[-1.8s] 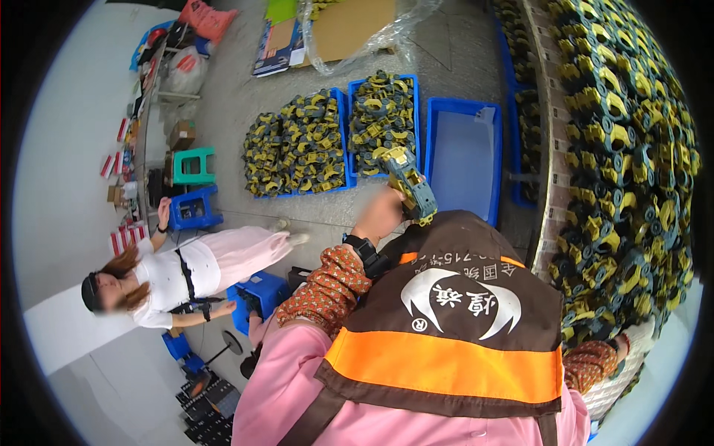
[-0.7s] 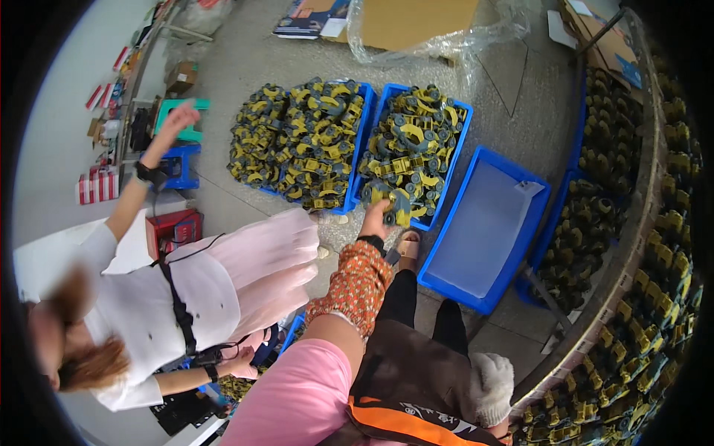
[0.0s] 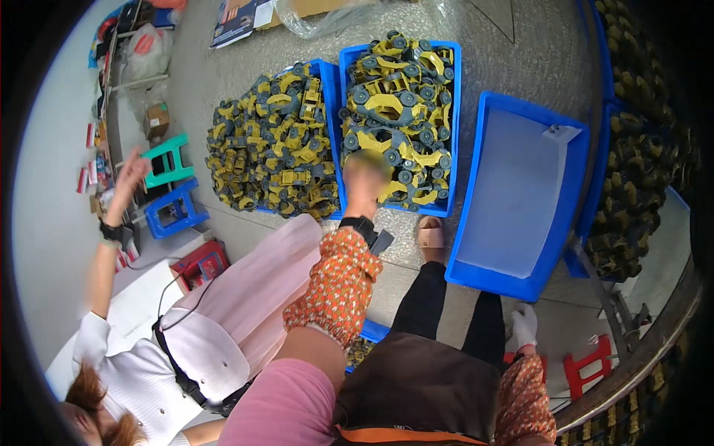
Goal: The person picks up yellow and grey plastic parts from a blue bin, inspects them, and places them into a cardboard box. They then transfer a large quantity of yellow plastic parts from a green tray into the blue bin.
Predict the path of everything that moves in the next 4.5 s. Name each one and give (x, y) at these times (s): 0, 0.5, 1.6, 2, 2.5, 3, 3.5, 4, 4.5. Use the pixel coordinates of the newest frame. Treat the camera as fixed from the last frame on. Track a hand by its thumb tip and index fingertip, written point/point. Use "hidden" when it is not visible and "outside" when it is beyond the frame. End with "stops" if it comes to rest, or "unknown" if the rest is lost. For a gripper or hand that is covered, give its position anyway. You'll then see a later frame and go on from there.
yellow and grey toy car: (374, 149) (360, 145) hidden hidden hidden hidden hidden hidden hidden
blue plastic bin with white liner: (518, 195) (514, 196) (541, 204) (559, 218) (556, 79) outside outside outside outside
left hand: (368, 164)/(353, 161) (361, 261)/(361, 254) (318, 332)/(317, 319) (322, 331)/(322, 318) (339, 319)/(336, 305) (274, 100)/(351, 102) (405, 153)/(402, 136) outside outside
right hand: (515, 311)/(517, 307) (512, 284)/(508, 280) (565, 297)/(566, 285) (592, 345)/(588, 340) (688, 270)/(677, 272) unknown

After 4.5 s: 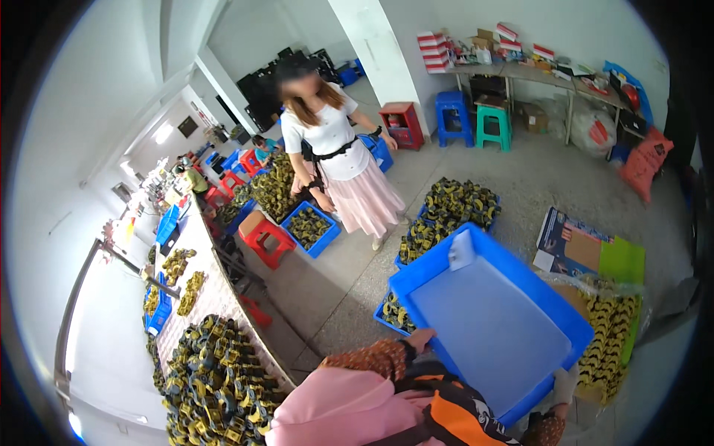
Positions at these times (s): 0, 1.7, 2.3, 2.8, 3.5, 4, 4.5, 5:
blue plastic bin with white liner: (491, 321) (487, 341) (495, 367) (505, 337) (510, 335) (525, 338) (536, 332) (536, 332)
left hand: (434, 337)/(433, 341) (444, 377)/(443, 376) (456, 412)/(455, 405) (465, 359)/(464, 363) (481, 333)/(479, 333) (498, 321)/(495, 318) (538, 308)/(541, 297) (590, 333)/(583, 321)
right hand: (558, 370)/(563, 358) (571, 343)/(574, 329) (579, 343)/(579, 341) (581, 354)/(578, 357) (549, 391)/(547, 393) (533, 399)/(530, 400) (567, 395)/(564, 397) (585, 375)/(577, 379)

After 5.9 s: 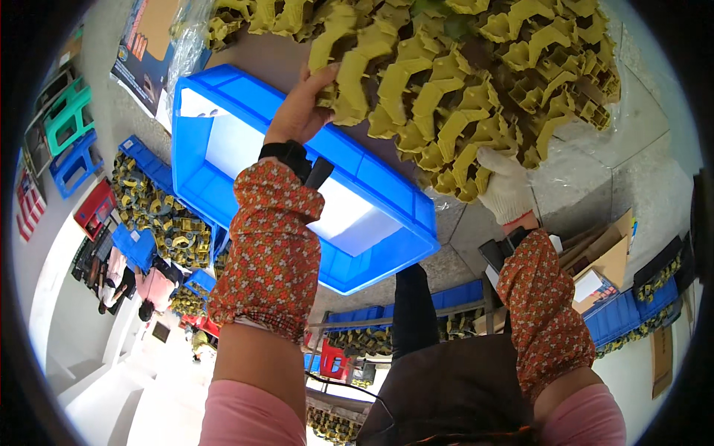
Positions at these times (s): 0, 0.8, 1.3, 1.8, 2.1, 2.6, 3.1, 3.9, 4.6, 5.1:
bunch of yellow plastic shells: (411, 98) (410, 133) (297, 253) (324, 204) (304, 194) (304, 194) hidden hidden hidden hidden
small bunch of yellow plastic shells: hidden hidden (379, 90) (379, 90) (379, 90) (397, 94) (312, 211) hidden hidden hidden
bunch of yellow plastic shells: (558, 67) (558, 67) (558, 67) (558, 67) (558, 67) (558, 67) (558, 67) (545, 62) (532, 63) (532, 105)
left hand: (334, 64)/(334, 56) (341, 106)/(351, 81) (240, 243)/(243, 214) (294, 190)/(275, 150) (322, 116)/(331, 94) (396, 103)/(386, 94) (302, 219)/(270, 197) (537, 48)/(490, 30) (512, 33)/(460, 12) (512, 115)/(465, 83)
right hand: (486, 147)/(473, 129) (506, 185)/(498, 160) (390, 297)/(380, 268) (367, 243)/(375, 225) (432, 179)/(438, 139) (422, 105)/(434, 69) (350, 266)/(359, 201) (551, 87)/(554, 82) (560, 71)/(543, 59) (565, 139)/(547, 116)

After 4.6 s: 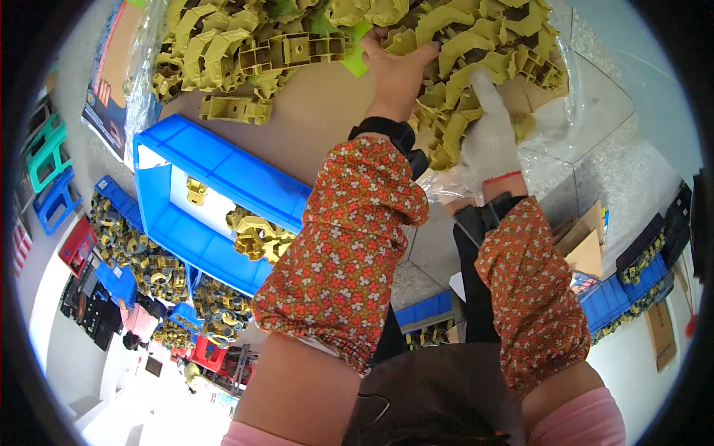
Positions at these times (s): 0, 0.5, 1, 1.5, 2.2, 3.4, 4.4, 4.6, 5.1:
bunch of yellow plastic shells: (457, 72) (456, 118) (277, 265) (256, 234) hidden hidden hidden hidden hidden
yellow plastic shell: hidden hidden (525, 128) (525, 128) (538, 135) hidden hidden hidden hidden
bunch of yellow plastic shells: hidden hidden (515, 39) (515, 39) (515, 39) (477, 199) (224, 235) hidden hidden
yellow plastic shell: hidden hidden hidden (407, 80) (407, 80) (407, 80) (407, 80) (407, 80) (367, 86)
yellow plastic shell: (235, 109) (235, 109) (235, 109) (235, 109) (235, 109) (235, 109) (235, 109) (235, 109) (250, 105)
left hand: (433, 45)/(381, 32) (430, 134)/(376, 111) (266, 298)/(240, 283) (258, 292)/(239, 286) (344, 219)/(345, 207) (478, 258)/(452, 178) (234, 273)/(225, 257) (234, 166)/(212, 141) (251, 100)/(257, 94)
right hand: (482, 76)/(467, 66) (492, 148)/(473, 126) (297, 314)/(305, 272) (473, 174)/(484, 155) (527, 138)/(534, 131) (518, 259)/(525, 234) (398, 228)/(401, 206) (431, 88)/(449, 87) (363, 109)/(372, 63)

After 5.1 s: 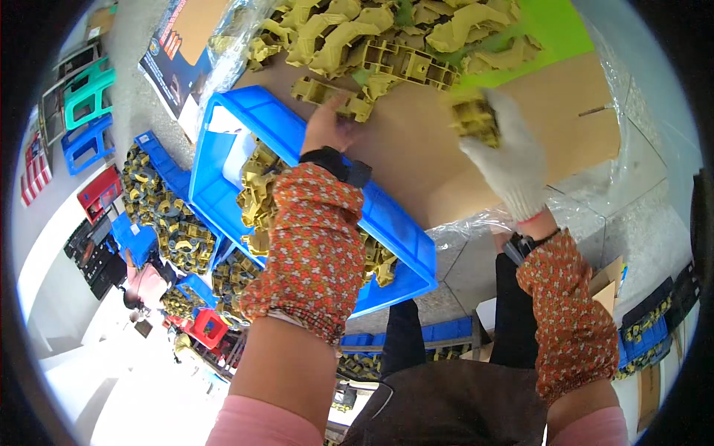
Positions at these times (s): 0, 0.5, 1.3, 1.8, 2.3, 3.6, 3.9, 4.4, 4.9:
yellow plastic shell: (474, 117) (445, 156) hidden hidden hidden hidden hidden hidden hidden
yellow plastic shell: (332, 99) (410, 123) (270, 201) hidden hidden hidden hidden hidden hidden
bunch of yellow plastic shells: hidden hidden hidden (415, 50) (448, 45) (460, 107) (466, 153) (338, 290) (319, 237)
left hand: (343, 94)/(346, 91) (418, 147)/(421, 133) (266, 231)/(242, 213) (374, 202)/(364, 170) (443, 100)/(397, 91) (445, 137)/(425, 121) (442, 185)/(423, 151) (342, 326)/(340, 299) (342, 292)/(355, 275)
right hand: (468, 138)/(482, 98) (446, 137)/(446, 108) (305, 260)/(308, 236) (492, 37)/outside outside (506, 117)/(498, 112) (527, 171)/(519, 163) (364, 318)/(343, 295) (351, 264)/(339, 239)

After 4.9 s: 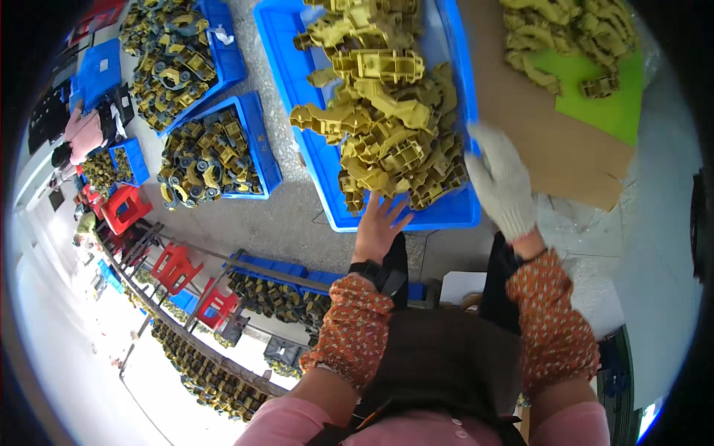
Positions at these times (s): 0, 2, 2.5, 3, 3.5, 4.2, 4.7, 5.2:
right hand: (473, 158)/(476, 130) (589, 370)/(593, 359) (634, 380)/(640, 362) (684, 308)/(685, 291) unknown

